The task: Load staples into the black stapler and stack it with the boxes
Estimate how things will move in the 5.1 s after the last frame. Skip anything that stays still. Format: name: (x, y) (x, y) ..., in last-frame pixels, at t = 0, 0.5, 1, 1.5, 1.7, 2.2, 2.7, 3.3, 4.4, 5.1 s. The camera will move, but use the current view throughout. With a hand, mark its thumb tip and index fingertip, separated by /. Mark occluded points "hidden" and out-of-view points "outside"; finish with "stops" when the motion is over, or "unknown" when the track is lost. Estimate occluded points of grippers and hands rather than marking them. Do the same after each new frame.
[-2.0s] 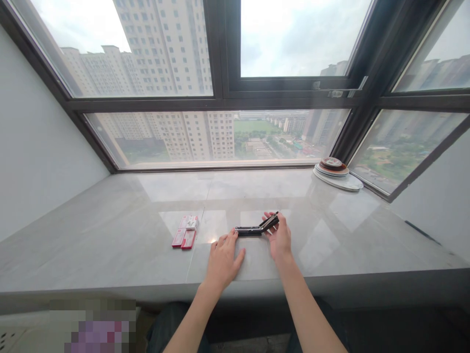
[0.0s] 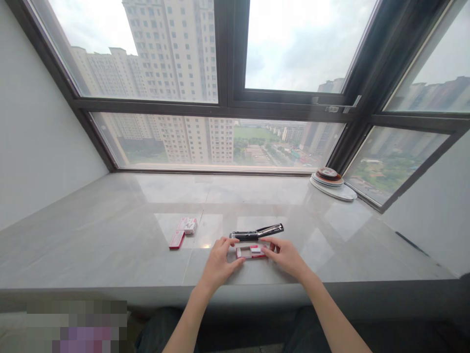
black stapler: (257, 233) (257, 233) (257, 235) (257, 235) (256, 236) (257, 238) (239, 238) (264, 239) (252, 242) (251, 243)
pink staple box: (253, 252) (253, 257) (250, 255) (250, 255) (250, 255) (250, 255) (250, 255) (233, 252) (244, 254) (244, 254)
pink staple box: (176, 240) (176, 240) (176, 240) (176, 240) (176, 240) (176, 240) (176, 240) (176, 240) (209, 253) (246, 254)
pink staple box: (182, 226) (182, 226) (182, 226) (182, 226) (182, 226) (182, 226) (182, 226) (182, 226) (182, 226) (207, 234)
left hand: (242, 256)/(240, 243) (236, 242)/(232, 235) (238, 247)/(236, 240) (238, 247)/(235, 239) (238, 247)/(235, 240) (238, 246)/(236, 239) (237, 248)/(235, 240) (232, 262)/(243, 242) (213, 264)/(210, 245) (203, 219)/(209, 210)
right hand: (265, 249)/(262, 242) (252, 258)/(250, 252) (243, 239)/(241, 239) (242, 240)/(240, 235) (247, 234)/(249, 242) (278, 229)/(274, 227) (242, 242)/(244, 237) (263, 231)/(262, 232) (256, 241)/(255, 235) (256, 242)/(254, 241)

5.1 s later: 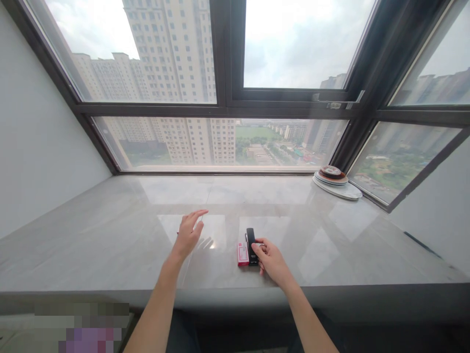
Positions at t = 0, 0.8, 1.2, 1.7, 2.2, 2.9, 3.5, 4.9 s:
black stapler: (251, 246) (251, 246) (252, 246) (252, 248) (258, 245) (316, 230) stops
pink staple box: (206, 238) (240, 250) (243, 250) (243, 252) (251, 252) (311, 235) (306, 234) (306, 234)
small white box: (190, 228) (190, 228) (190, 228) (214, 231) (247, 234) (302, 221) stops
left hand: (202, 222)/(208, 213) (242, 264)/(243, 241) (249, 267)/(246, 237) (216, 226)/(214, 227) (248, 233)/(244, 232) (308, 221)/(291, 218) (233, 252)/(233, 235) (230, 250)/(225, 270)
right hand: (255, 245)/(254, 244) (255, 246)/(253, 244) (258, 247)/(257, 240) (247, 269)/(256, 242) (255, 266)/(253, 246) (318, 247)/(318, 230) (257, 250)/(259, 234) (265, 248)/(266, 267)

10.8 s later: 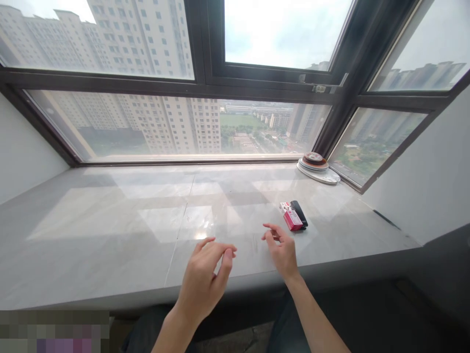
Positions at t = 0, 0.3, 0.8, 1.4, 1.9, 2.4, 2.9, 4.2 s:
black stapler: (299, 214) (299, 215) (239, 225) (241, 231) (241, 231) (241, 234) (228, 235) (242, 232)
pink staple box: hidden hidden hidden (212, 237) (212, 237) (215, 235) (228, 254) (233, 250)
pink staple box: (293, 219) (293, 220) (230, 231) (190, 228) (167, 250) stops
small white box: (286, 207) (286, 208) (229, 216) (215, 217) stops
left hand: (229, 255)/(234, 244) (221, 248)/(221, 230) (222, 238)/(217, 224) (196, 231)/(186, 221) (171, 250)/(159, 240) (219, 232)/(214, 222) (233, 262)/(234, 245) (220, 262)/(220, 252)
right hand: (272, 232)/(267, 226) (303, 211)/(301, 210) (239, 224)/(236, 222) (243, 229)/(242, 226) (244, 229)/(242, 226) (241, 236)/(246, 225) (226, 237)/(226, 229) (246, 239)/(247, 240)

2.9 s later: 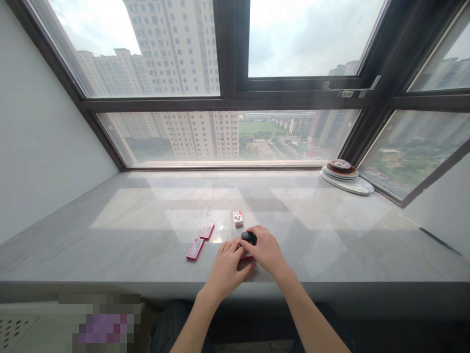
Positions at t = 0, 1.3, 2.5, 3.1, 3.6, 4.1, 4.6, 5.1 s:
black stapler: (248, 238) (261, 238) (261, 238) (261, 238) (257, 237) (244, 239) (255, 235) (259, 238)
pink staple box: (248, 257) (253, 254) (241, 258) (250, 257) (254, 257) (254, 257) (207, 248) (233, 239)
left hand: (253, 265)/(254, 249) (241, 263)/(240, 254) (236, 267)/(239, 256) (242, 257)/(242, 263) (247, 251)/(245, 251) (257, 261)/(251, 253) (210, 249)/(203, 251) (238, 237)/(229, 217)
right hand: (246, 240)/(246, 233) (266, 245)/(266, 246) (238, 259)/(238, 262) (263, 254)/(265, 263) (268, 230)/(265, 226) (243, 240)/(243, 235) (254, 235)/(255, 232) (257, 233)/(258, 230)

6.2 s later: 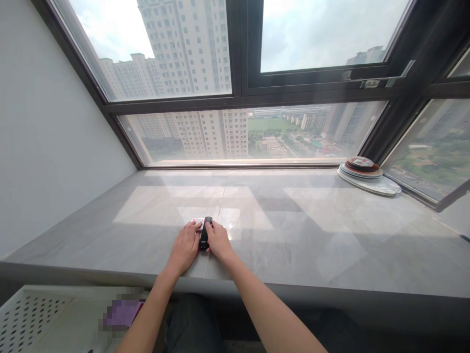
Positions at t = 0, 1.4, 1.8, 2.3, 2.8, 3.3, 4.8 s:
left hand: (199, 234)/(203, 224) (259, 246)/(257, 229) stops
right hand: (205, 223)/(203, 227) (271, 248)/(272, 231) unknown

